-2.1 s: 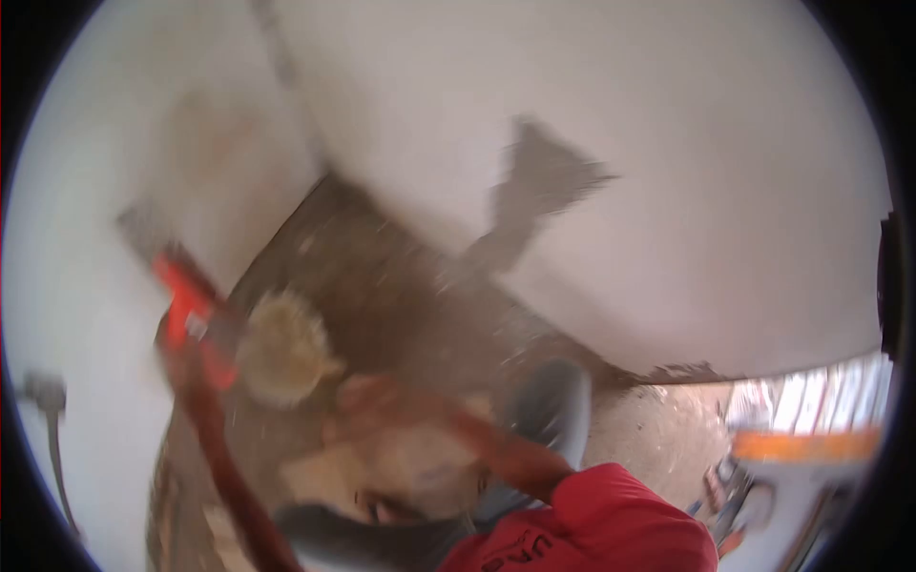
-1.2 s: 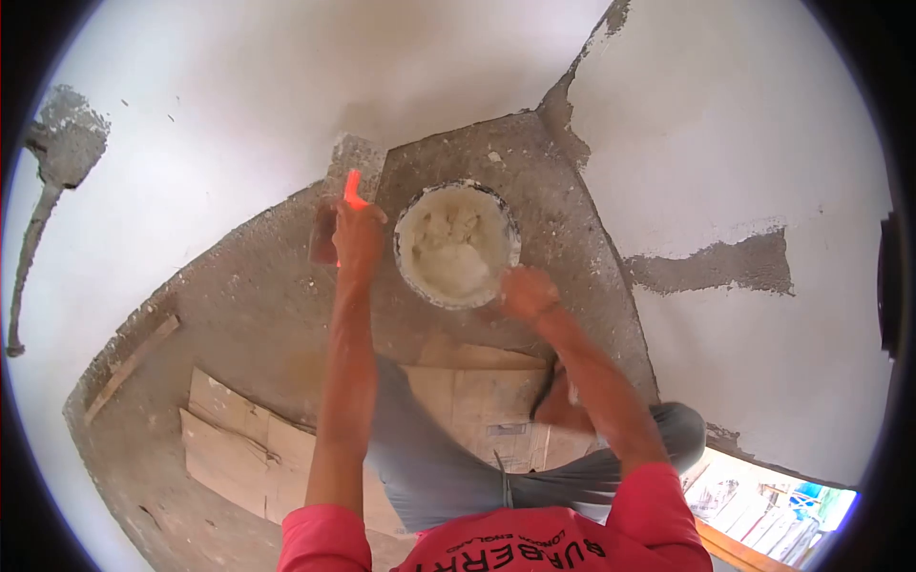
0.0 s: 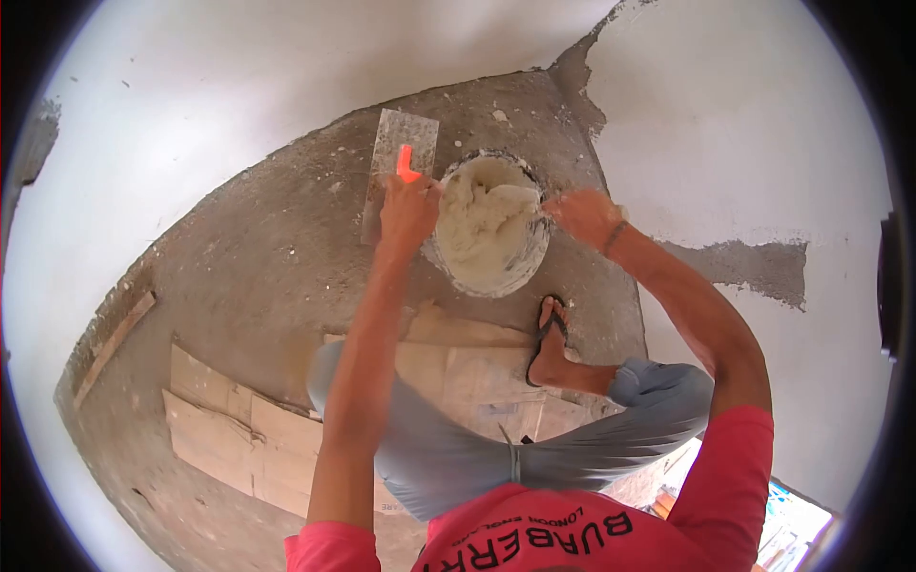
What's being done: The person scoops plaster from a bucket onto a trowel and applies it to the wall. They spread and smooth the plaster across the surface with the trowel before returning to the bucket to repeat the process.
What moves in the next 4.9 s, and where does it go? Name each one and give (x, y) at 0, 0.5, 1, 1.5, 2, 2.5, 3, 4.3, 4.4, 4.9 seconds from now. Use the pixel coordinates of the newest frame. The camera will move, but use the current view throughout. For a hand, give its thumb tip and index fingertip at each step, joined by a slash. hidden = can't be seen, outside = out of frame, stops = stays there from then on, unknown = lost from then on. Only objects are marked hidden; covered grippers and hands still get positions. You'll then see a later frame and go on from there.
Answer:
rectangular steel trowel with orange handle: (402, 172) (409, 183) (384, 186) (342, 169) (339, 201) (446, 204) (432, 183) (485, 200) (475, 202) (450, 181)
pointed trowel with wooden handle: (518, 203) (517, 268) (500, 291) (540, 274) (525, 298) (567, 273) (592, 274) (628, 223) (611, 222) (596, 226)
left hand: (435, 191)/(432, 187) (440, 216)/(434, 212) (405, 216)/(404, 208) (312, 169)/(325, 174) (321, 204)/(341, 183) (477, 219)/(476, 196) (470, 199)/(456, 166) (473, 214)/(472, 179) (459, 227)/(458, 190) (454, 179)/(455, 148)
right hand: (558, 214)/(553, 214) (553, 294)/(544, 273) (542, 332)/(544, 318) (606, 344)/(604, 326) (591, 354)/(586, 346) (623, 395)/(635, 346) (647, 415)/(673, 366) (633, 326)/(663, 294) (615, 309)/(643, 284) (592, 323)/(620, 301)

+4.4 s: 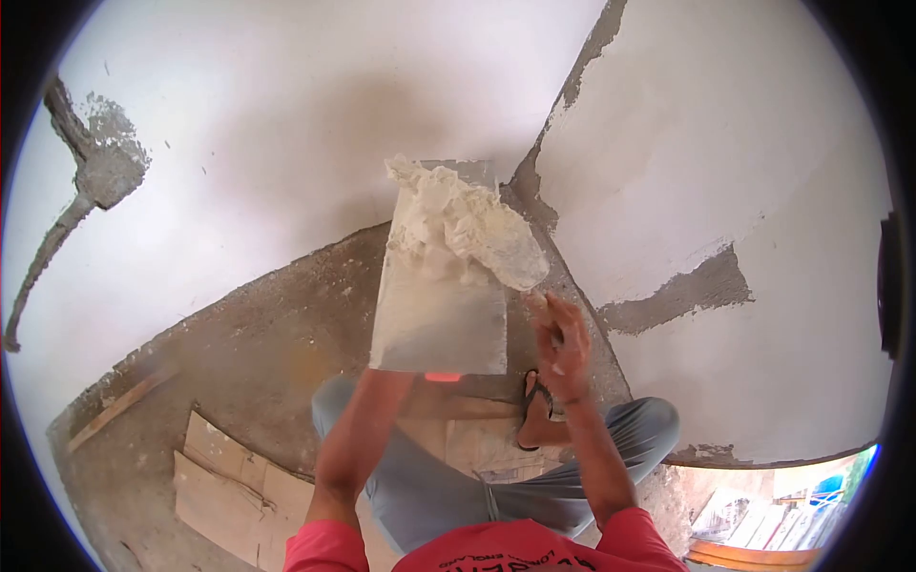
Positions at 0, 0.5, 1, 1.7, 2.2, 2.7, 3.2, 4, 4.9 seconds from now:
rectangular steel trowel with orange handle: (444, 272) (427, 260) (383, 255) (430, 279) (400, 291) hidden hidden hidden (670, 351)
pointed trowel with wooden handle: (520, 263) (513, 271) (512, 300) (499, 291) (503, 301) (476, 308) (480, 296) (460, 339) (460, 339)
left hand: (434, 285)/(433, 267) (429, 257)/(430, 241) (374, 262)/(378, 247) (435, 270)/(441, 257) (395, 288)/(403, 275) unknown
right hand: (543, 323)/(550, 295) (532, 339)/(542, 314) (531, 385)/(540, 362) (518, 383)/(524, 360) (525, 365)/(518, 364) (495, 365)/(487, 370) (502, 372)/(489, 373) (519, 344)/(516, 344) (680, 382)/(679, 363)

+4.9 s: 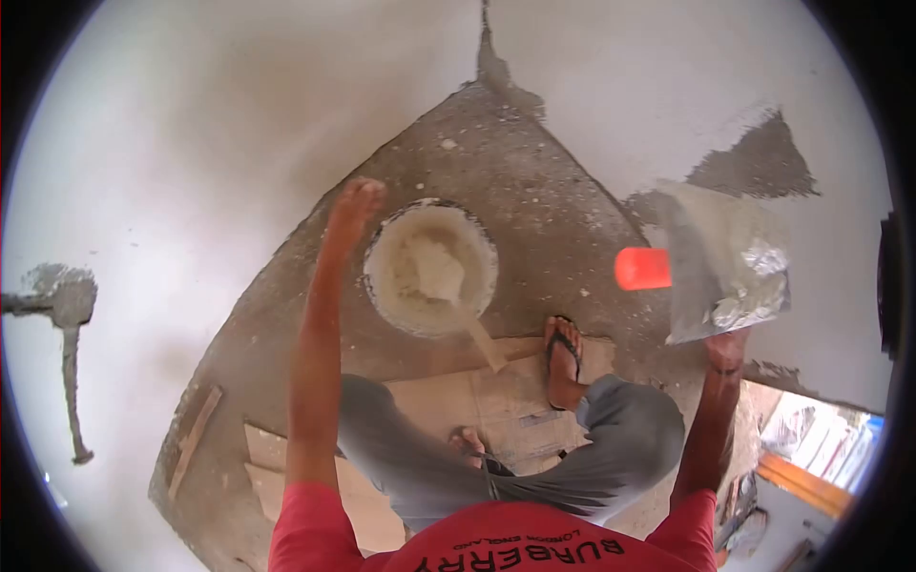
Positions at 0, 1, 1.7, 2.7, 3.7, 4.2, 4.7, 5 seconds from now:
rectangular steel trowel with orange handle: (716, 263) (627, 237) (614, 238) (666, 196) (648, 210) (742, 124) (745, 136) (614, 216)
plaster bucket: (431, 267) (333, 261) (353, 243) stops
left hand: (372, 190)/(385, 191) (277, 267)/(279, 263) (605, 76)/(624, 54) (656, 4)/(710, 14) (655, 8)/(701, 10) outside outside outside
right hand: (732, 309)/(729, 279) (621, 256)/(629, 242) (607, 260)/(611, 241) (664, 197)/(650, 196) (651, 212)/(642, 204) (741, 125)/(725, 117) (763, 180)/(763, 151) (604, 228)/(605, 221)

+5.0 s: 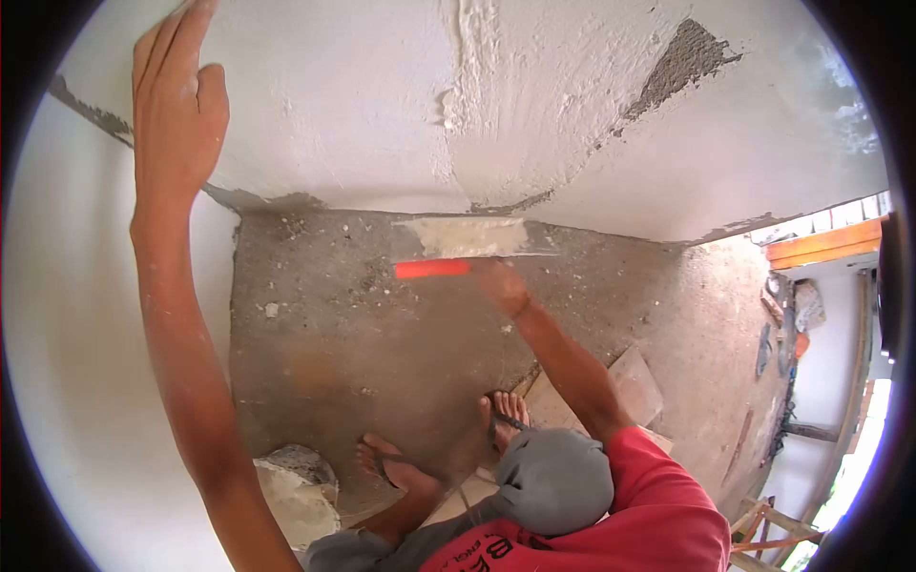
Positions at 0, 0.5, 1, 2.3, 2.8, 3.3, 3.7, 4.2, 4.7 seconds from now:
rectangular steel trowel with orange handle: (472, 242) (442, 191) (432, 236) (527, 235) (511, 214) (701, 107) (504, 245) (524, 201) (552, 230)
left hand: (187, 66)/outside (179, 57)/outside (159, 69)/(126, 52) (184, 78)/outside (196, 68)/outside (183, 58)/outside (192, 51)/outside (173, 57)/outside (199, 47)/outside
right hand: (472, 266)/(467, 255) (437, 198)/(427, 205) (423, 260)/(418, 241) (543, 265)/(533, 228) (513, 218)/(504, 215) (746, 152)/(722, 100) (501, 265)/(498, 257) (522, 209)/(512, 207) (581, 253)/(568, 217)

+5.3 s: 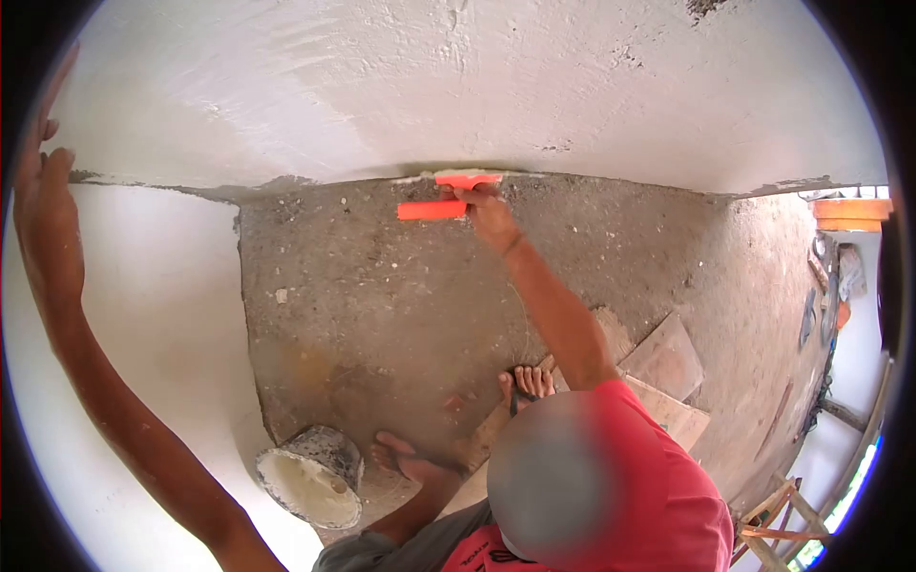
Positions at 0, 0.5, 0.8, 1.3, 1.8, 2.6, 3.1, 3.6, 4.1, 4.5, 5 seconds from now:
rectangular steel trowel with orange handle: (461, 184) (476, 63) (447, 209) (405, 158) (413, 207) (73, 143) (387, 210) (352, 61) (467, 195) (443, 115) outside
right hand: (458, 189)/(448, 182) (489, 84)/(439, 53) (437, 228)/(429, 217) (391, 181)/(385, 175) (405, 214)/(400, 212) unknown

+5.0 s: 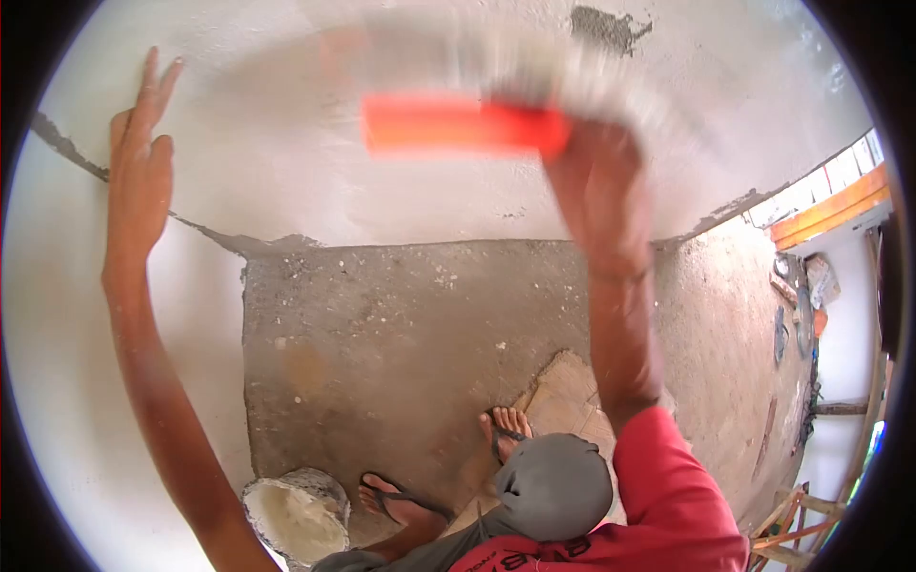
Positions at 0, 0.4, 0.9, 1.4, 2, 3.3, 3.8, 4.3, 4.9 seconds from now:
rectangular steel trowel with orange handle: (537, 89) (503, 245) (529, 216) (487, 246) outside (408, 52) (589, 81) (585, 28) (605, 112)
left hand: (151, 144)/(173, 58) (186, 129)/(181, 63) (172, 96)/(165, 43) (178, 93)/(180, 50) (159, 147)/(157, 49) (176, 268)/(150, 192) (176, 286)/(152, 216) (160, 305)/(145, 243) (213, 283)/(197, 216)
right hand: (556, 132)/(539, 110) (504, 248)/(494, 250) (525, 246)/(523, 231) (487, 250)/(480, 245) outside (434, 93)/(460, 59) (605, 106)/(614, 88) (611, 83)/(621, 79) (620, 136)/(626, 123)

